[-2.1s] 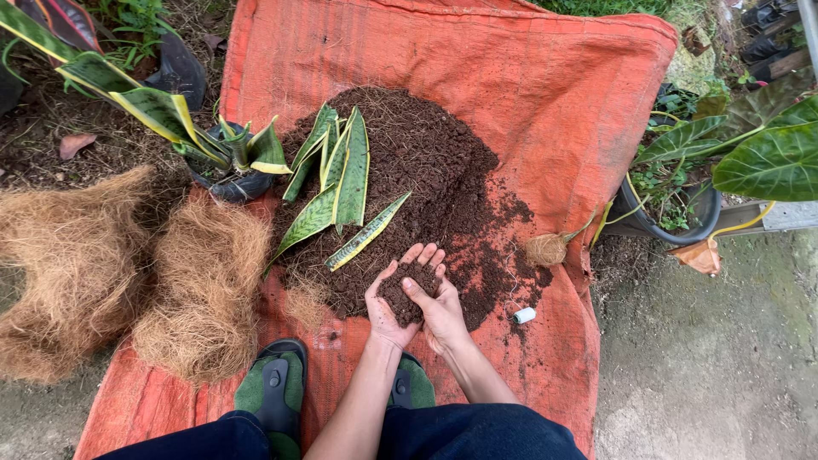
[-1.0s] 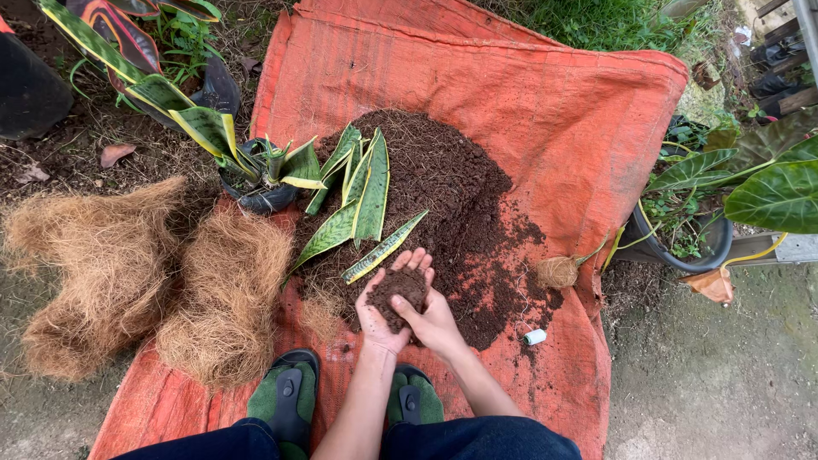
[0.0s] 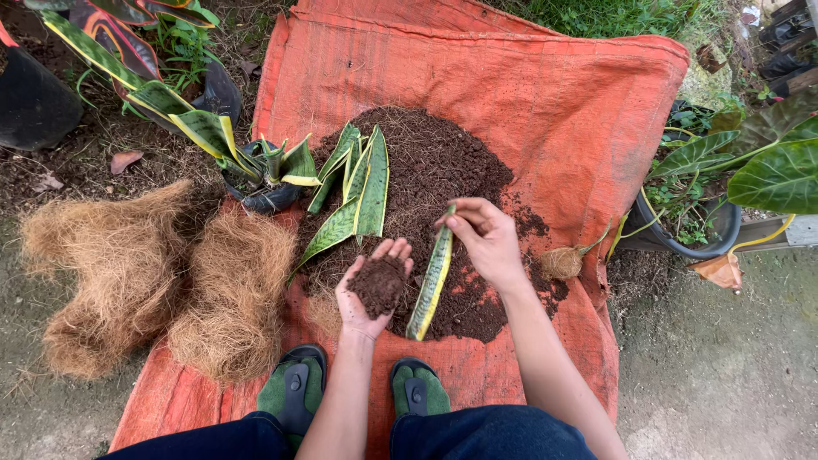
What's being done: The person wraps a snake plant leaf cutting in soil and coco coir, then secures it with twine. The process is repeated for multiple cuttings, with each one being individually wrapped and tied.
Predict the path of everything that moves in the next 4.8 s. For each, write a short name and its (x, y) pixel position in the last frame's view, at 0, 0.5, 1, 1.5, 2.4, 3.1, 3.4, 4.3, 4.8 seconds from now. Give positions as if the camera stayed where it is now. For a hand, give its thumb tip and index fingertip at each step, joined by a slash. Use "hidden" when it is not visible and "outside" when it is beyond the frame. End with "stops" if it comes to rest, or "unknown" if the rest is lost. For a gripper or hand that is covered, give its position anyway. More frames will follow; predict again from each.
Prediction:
narrow yellow-edged snake plant leaf cutting: (433, 275) (415, 252) (410, 252) (417, 249) (416, 247) (381, 243) (381, 240) (387, 246) (385, 245)
ball of dark brown soil: (377, 286) (414, 295) (404, 301) (405, 300) (415, 303) (383, 293) stops
left hand: (360, 255)/(390, 240) (403, 279)/(430, 257) (409, 284)/(429, 254) (367, 264)/(429, 251) (400, 266)/(425, 261) (387, 272)/(394, 259) (390, 267)/(397, 253) (374, 260)/(400, 259) (372, 258)/(395, 256)
right hand: (451, 219)/(448, 206) (427, 194)/(427, 180) (427, 292)/(435, 285) (420, 299)/(424, 291) (414, 297)/(436, 285) (450, 251)/(452, 247) (405, 282)/(415, 257) (393, 293)/(406, 279) (440, 239)/(447, 225)

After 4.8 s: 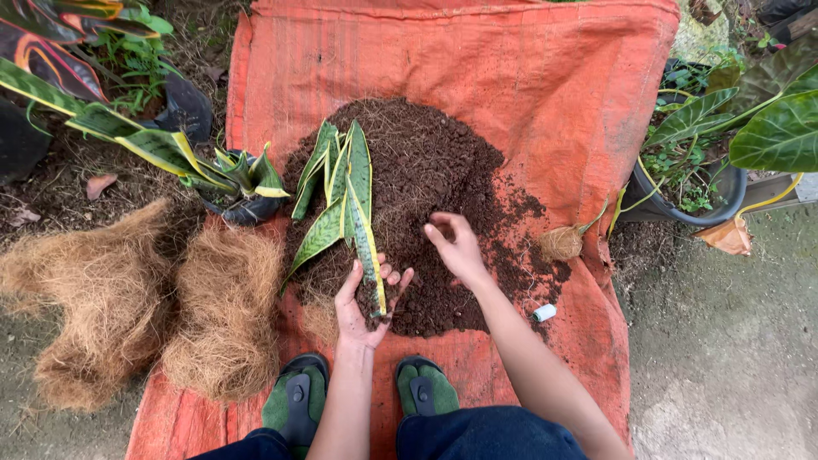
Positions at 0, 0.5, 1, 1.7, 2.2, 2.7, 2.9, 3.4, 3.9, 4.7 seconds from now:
narrow yellow-edged snake plant leaf cutting: (366, 247) (362, 240) (363, 243) (373, 239) (387, 240) (390, 227) (389, 227) (386, 219) (378, 230) (385, 229)
ball of dark brown soil: (376, 299) (368, 295) (370, 292) (378, 290) (391, 291) (401, 292) (398, 291) (395, 288) (391, 284) (402, 286)
left hand: (355, 260)/(380, 256) (351, 257)/(376, 253) (351, 253)/(376, 251) (362, 253)/(387, 251) (379, 254)/(401, 251) (389, 250)/(407, 251) (387, 250)/(410, 249) (384, 240)/(405, 234) (384, 253)/(396, 240) (391, 257)/(404, 243)
right hand: (429, 231)/(436, 216) (437, 258)/(433, 237) (438, 258)/(433, 243) (422, 264)/(429, 247) (441, 265)/(441, 254) (408, 286)/(403, 265) (403, 291)/(396, 270) (383, 304)/(392, 262) (414, 261)/(411, 240) (448, 238)/(437, 221)

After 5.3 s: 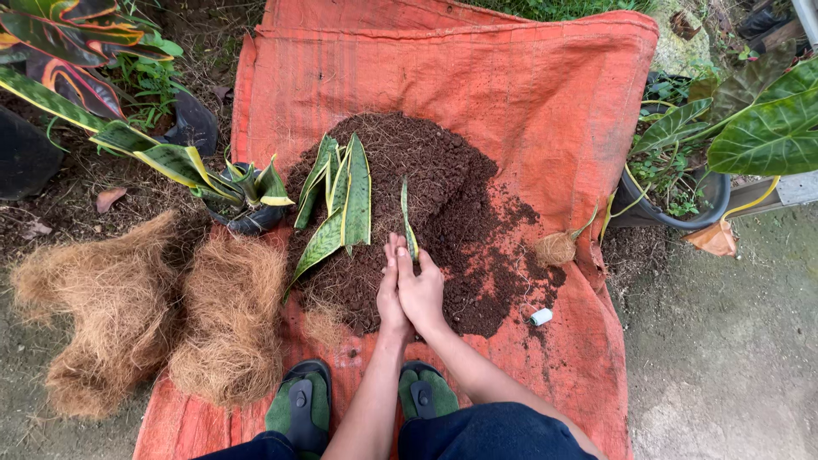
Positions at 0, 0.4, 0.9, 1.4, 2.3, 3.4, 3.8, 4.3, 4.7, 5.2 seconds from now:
narrow yellow-edged snake plant leaf cutting: (409, 231) (388, 237) (400, 224) (423, 223) (370, 237) (432, 224) (427, 231) (400, 222) (359, 231) (417, 218)
ball of dark brown soil: (400, 283) (399, 280) (398, 277) (397, 277) (397, 278) (405, 284) (407, 285) (396, 280) (390, 276) (415, 271)
left hand: (389, 262)/(393, 238) (391, 262)/(403, 245) (363, 261)/(393, 234) (395, 249)/(378, 227) (394, 251)/(395, 251) (360, 266)/(364, 241) (383, 257)/(388, 242) (395, 250)/(411, 243) (369, 254)/(391, 258) (394, 257)/(409, 245)
right hand: (401, 248)/(399, 248) (407, 241)/(416, 220) (411, 250)/(406, 242) (406, 257)/(401, 258) (450, 242)/(426, 230) (401, 249)/(404, 259) (397, 256)/(396, 261) (403, 250)/(415, 230) (437, 246)/(422, 230) (437, 245)/(409, 245)

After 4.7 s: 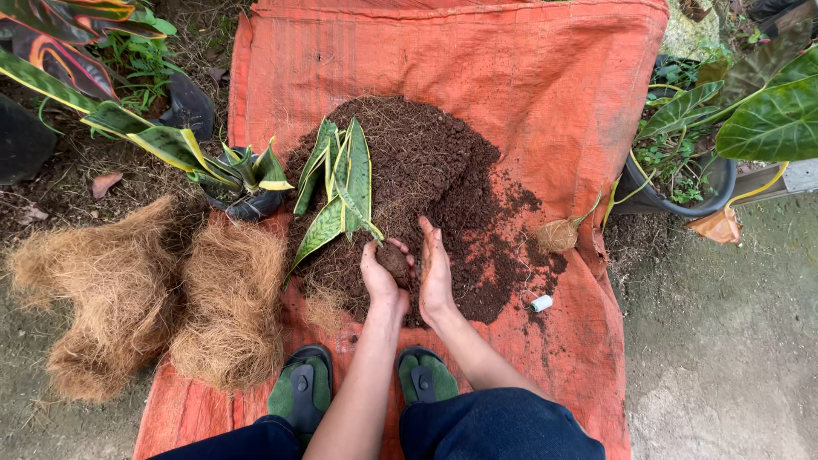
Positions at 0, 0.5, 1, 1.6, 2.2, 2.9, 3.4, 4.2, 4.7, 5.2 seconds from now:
narrow yellow-edged snake plant leaf cutting: (362, 217) (421, 204) (406, 209) (343, 242) (366, 243) (369, 235) (350, 225) (360, 212) (370, 211) (369, 211)
ball of dark brown soil: (392, 263) (418, 258) (419, 259) (404, 264) (418, 273) (415, 275) (385, 266) (386, 264) (404, 251) (418, 253)
left hand: (372, 240)/(394, 244) (397, 243)/(412, 232) (401, 231)/(421, 242) (379, 224)/(382, 247) (415, 234)/(400, 256) (411, 230)/(397, 251) (373, 239)/(373, 230) (365, 229)/(377, 231) (391, 225)/(397, 221) (403, 227)/(399, 216)
right hand: (441, 232)/(426, 217) (441, 232)/(412, 232) (440, 232)/(411, 239) (453, 234)/(410, 235) (455, 228)/(410, 221) (465, 226)/(421, 218) (449, 241)/(447, 237) (448, 289)/(440, 274) (435, 256)/(435, 241) (429, 249)/(441, 240)

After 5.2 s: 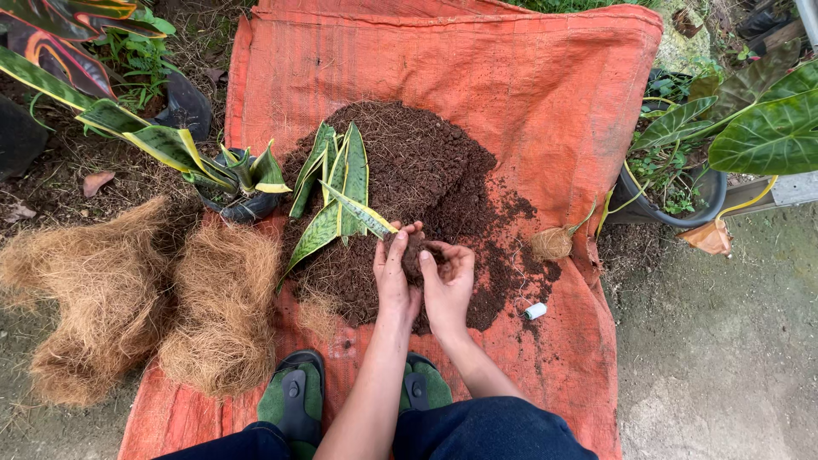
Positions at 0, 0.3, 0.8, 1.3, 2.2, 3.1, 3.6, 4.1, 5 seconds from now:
narrow yellow-edged snake plant leaf cutting: (367, 217) (370, 216) (383, 220) (432, 217) (435, 220) (408, 214) (419, 202) (380, 194) (387, 195)
ball of dark brown soil: (415, 259) (418, 262) (408, 260) (435, 257) (435, 268) (425, 267) (429, 261) (428, 260) (424, 252)
left hand: (401, 234)/(396, 222) (405, 237)/(402, 225) (418, 244)/(408, 223) (434, 250)/(434, 232) (439, 247)/(445, 233) (442, 258)/(434, 231) (441, 245)/(437, 227) (418, 233)/(418, 213) (416, 234)/(417, 216)
right hand: (426, 256)/(438, 247) (438, 247)/(417, 229) (433, 234)/(409, 237) (451, 232)/(425, 232) (455, 237)/(434, 236) (459, 235)/(427, 225) (471, 234)/(435, 223) (444, 252)/(421, 246) (443, 237)/(451, 210)

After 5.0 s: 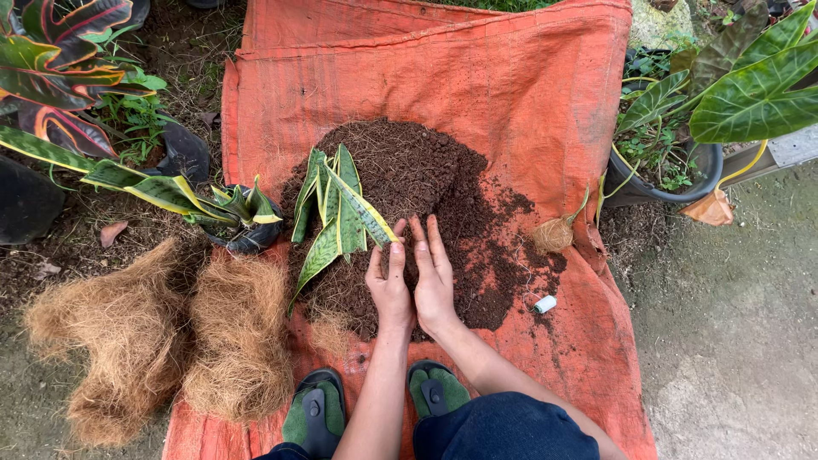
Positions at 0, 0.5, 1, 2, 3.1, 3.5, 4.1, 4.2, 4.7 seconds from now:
narrow yellow-edged snake plant leaf cutting: (366, 212) (359, 206) (392, 213) (420, 215) (402, 203) (364, 199) (390, 203) (403, 202) (407, 208)
ball of dark brown soil: (409, 262) (406, 262) (412, 273) (422, 275) (413, 264) (392, 267) (395, 261) (401, 264) (401, 272)
left hand: (398, 245)/(399, 228) (389, 241)/(397, 230) (413, 255)/(414, 240) (430, 261)/(431, 244) (394, 233)/(388, 211) (354, 235)/(388, 215) (377, 239)/(365, 217) (378, 241)/(362, 222) (348, 246)/(353, 233)
right hand: (424, 245)/(431, 218) (443, 235)/(426, 215) (449, 224)/(427, 208) (453, 228)/(424, 213) (423, 244)/(401, 240) (433, 233)/(406, 222) (402, 240)/(380, 243) (408, 237)/(382, 244) (416, 238)/(390, 248)

